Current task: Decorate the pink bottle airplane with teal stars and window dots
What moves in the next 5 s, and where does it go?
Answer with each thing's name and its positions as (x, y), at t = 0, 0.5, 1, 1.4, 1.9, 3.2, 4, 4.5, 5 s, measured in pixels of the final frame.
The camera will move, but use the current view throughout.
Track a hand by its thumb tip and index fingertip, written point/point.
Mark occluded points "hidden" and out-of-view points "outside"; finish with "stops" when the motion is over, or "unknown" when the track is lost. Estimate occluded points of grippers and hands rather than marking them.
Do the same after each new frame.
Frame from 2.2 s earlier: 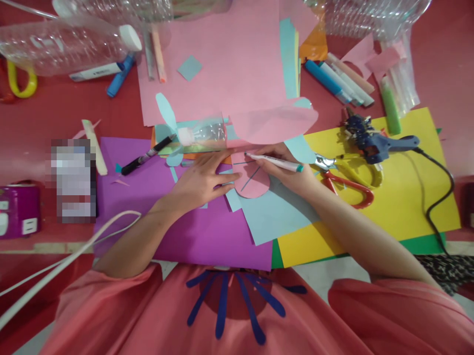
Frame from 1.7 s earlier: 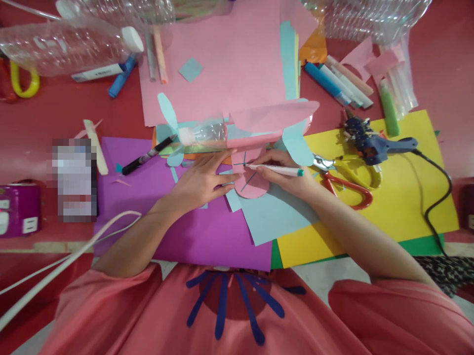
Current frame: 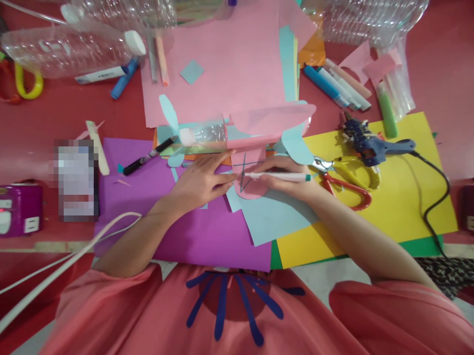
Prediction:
white marker with teal end: (278, 177) (277, 162) (278, 164) (287, 168) (293, 170) (265, 172) (272, 173) (285, 175) (296, 175)
right hand: (256, 179)/(251, 178) (258, 164)/(256, 159) (258, 164)/(258, 163) (266, 170)/(272, 173) (273, 174)/(278, 181) (245, 175)/(245, 171) (251, 177)/(250, 176) (265, 181)/(269, 181) (278, 184)/(285, 184)

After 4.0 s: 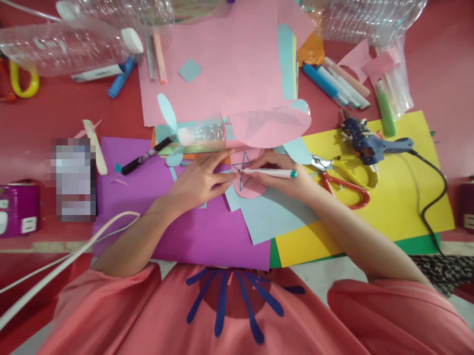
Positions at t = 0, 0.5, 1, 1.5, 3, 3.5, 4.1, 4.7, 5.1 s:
white marker with teal end: (270, 173) (284, 174) (294, 174) (297, 170) (276, 166) (276, 162) (279, 166) (278, 163) (279, 167)
right hand: (250, 176)/(249, 175) (264, 180)/(267, 181) (277, 183)/(283, 184) (278, 179)/(283, 180) (254, 166)/(257, 165) (256, 160)/(260, 160) (254, 165)/(259, 167) (256, 160)/(259, 162) (255, 165)/(261, 168)

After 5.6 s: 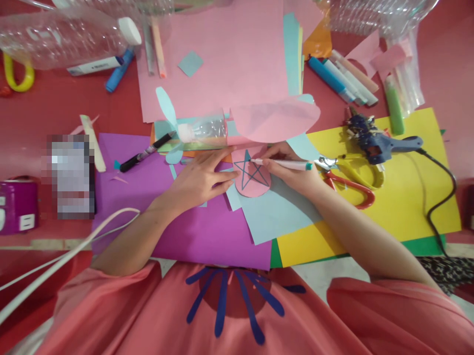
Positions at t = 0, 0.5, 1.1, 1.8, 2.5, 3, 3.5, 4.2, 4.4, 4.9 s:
white marker with teal end: (281, 164) (283, 164) (280, 169) (278, 173) (280, 170) (280, 171) (282, 166) (281, 173) (283, 165) (282, 166)
right hand: (260, 163)/(263, 164) (260, 161)/(264, 165) (260, 168)/(260, 169) (254, 175)/(256, 176) (256, 168)/(262, 172) (257, 171)/(258, 174) (260, 164)/(263, 169) (257, 173)/(263, 179) (261, 161)/(265, 168) (260, 164)/(264, 166)

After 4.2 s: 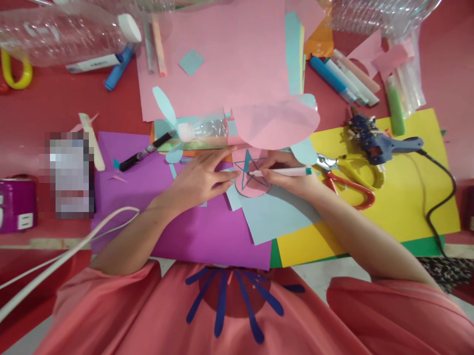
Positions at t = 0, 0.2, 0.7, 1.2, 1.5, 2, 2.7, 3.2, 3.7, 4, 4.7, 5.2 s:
white marker with teal end: (281, 173) (284, 165) (283, 166) (282, 172) (292, 163) (285, 165) (287, 170) (286, 166) (288, 171) (287, 165) stops
right hand: (257, 173)/(263, 179) (261, 161)/(265, 168) (260, 163)/(264, 166) (256, 173)/(265, 177) (275, 155)/(271, 170) (263, 164)/(263, 164) (261, 170)/(267, 174) (262, 165)/(264, 170) (260, 170)/(265, 178) (263, 162)/(264, 171) (261, 167)/(267, 175) (265, 160)/(269, 170)

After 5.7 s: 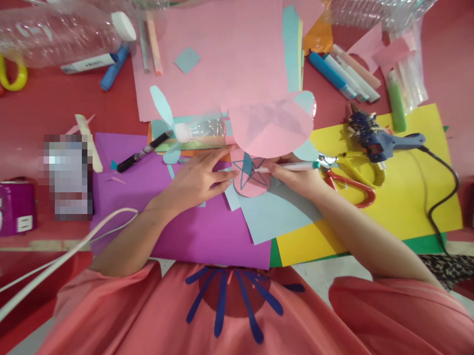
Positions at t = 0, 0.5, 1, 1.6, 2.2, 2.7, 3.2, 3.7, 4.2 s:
right hand: (259, 168)/(269, 175) (259, 166)/(268, 174) (257, 171)/(267, 178) (259, 166)/(269, 174) (264, 161)/(271, 172) (262, 163)/(270, 172) (261, 162)/(268, 172) (264, 159)/(261, 158) (256, 169)/(256, 168)

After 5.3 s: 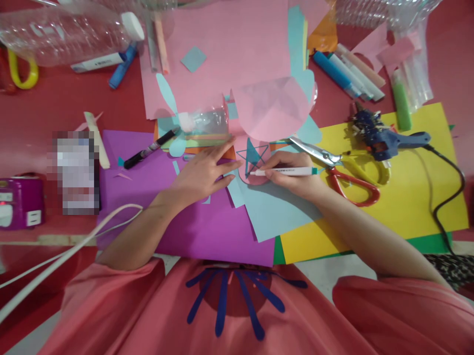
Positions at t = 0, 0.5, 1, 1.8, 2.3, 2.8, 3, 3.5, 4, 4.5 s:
right hand: (258, 173)/(258, 176) (261, 168)/(258, 169) (257, 177)/(257, 180) (258, 174)/(259, 178) (263, 164)/(263, 169) (259, 170)/(265, 178) (265, 160)/(268, 170) (262, 166)/(264, 174) (264, 164)/(266, 172) (264, 165)/(270, 174)

